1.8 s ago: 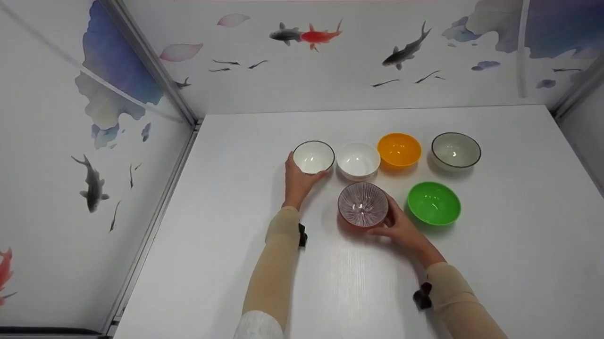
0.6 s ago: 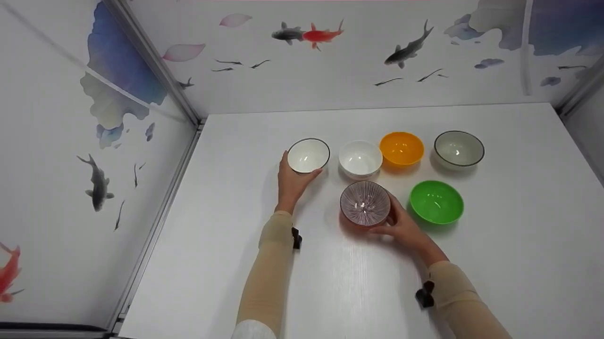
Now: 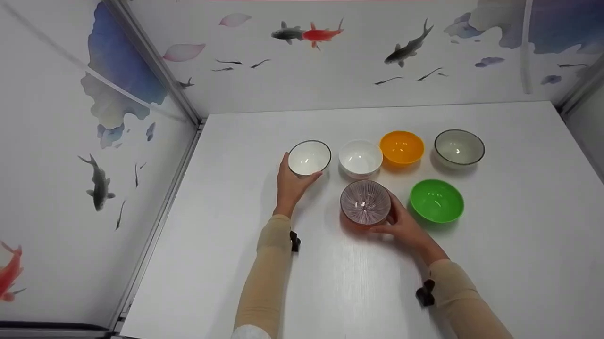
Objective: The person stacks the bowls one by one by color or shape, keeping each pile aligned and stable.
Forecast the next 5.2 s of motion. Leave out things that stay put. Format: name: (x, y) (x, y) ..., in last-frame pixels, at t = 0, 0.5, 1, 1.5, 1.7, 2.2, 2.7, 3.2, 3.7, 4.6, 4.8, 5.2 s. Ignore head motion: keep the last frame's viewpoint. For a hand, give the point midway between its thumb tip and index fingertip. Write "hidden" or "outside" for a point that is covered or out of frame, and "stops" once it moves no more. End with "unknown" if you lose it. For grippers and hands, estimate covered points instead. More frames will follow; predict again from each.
white bowl with dark rim: (310, 158) (309, 161) (313, 162) (316, 164) (318, 165) (324, 168) (331, 171) (341, 178) (353, 186) (366, 199) stops
left hand: (309, 163) (309, 165) (311, 166) (314, 168) (316, 170) (321, 172) (328, 176) (336, 182) (347, 189) (361, 200) stops

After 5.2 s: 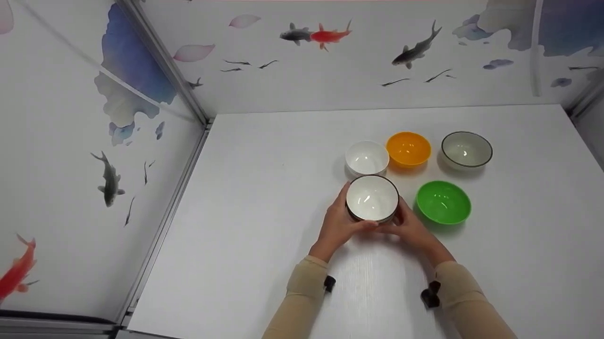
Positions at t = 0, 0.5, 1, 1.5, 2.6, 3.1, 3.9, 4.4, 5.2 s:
right hand: (386, 208) (385, 209) (385, 209) (385, 208) (404, 198) (430, 188) (451, 194) (455, 199) (453, 205)

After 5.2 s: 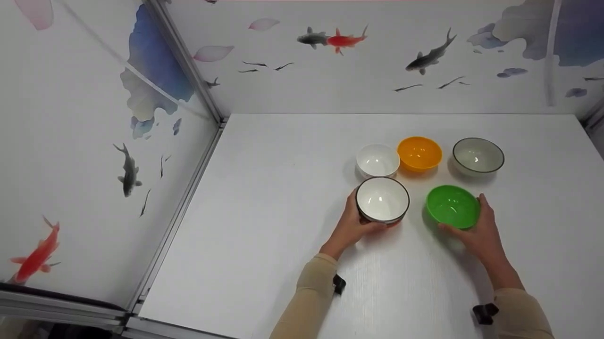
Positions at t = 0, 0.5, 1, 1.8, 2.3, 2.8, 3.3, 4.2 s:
green bowl: (453, 207) (453, 207) (453, 207) (453, 206) (450, 203) (446, 199) (442, 195) (432, 185)
right hand: (463, 210) (464, 212) (463, 212) (462, 210) (461, 207) (457, 203) (453, 199) (442, 189)

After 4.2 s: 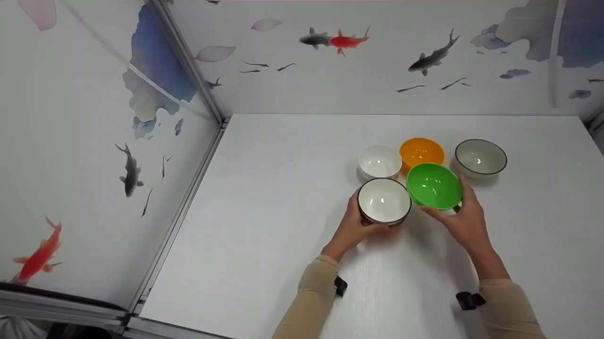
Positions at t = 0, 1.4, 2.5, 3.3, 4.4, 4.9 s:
green bowl: (434, 186) (404, 183) (388, 197) (384, 200) stops
right hand: (444, 190) (414, 187) (398, 199) stops

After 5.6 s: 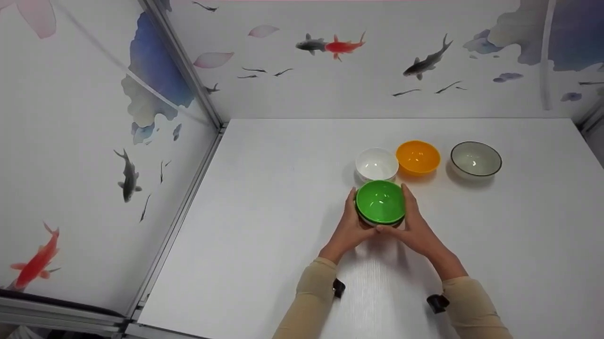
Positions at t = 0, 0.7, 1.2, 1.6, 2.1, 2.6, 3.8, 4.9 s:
right hand: (394, 205) (403, 198) (410, 196) (417, 196) (425, 194) (434, 193) unknown

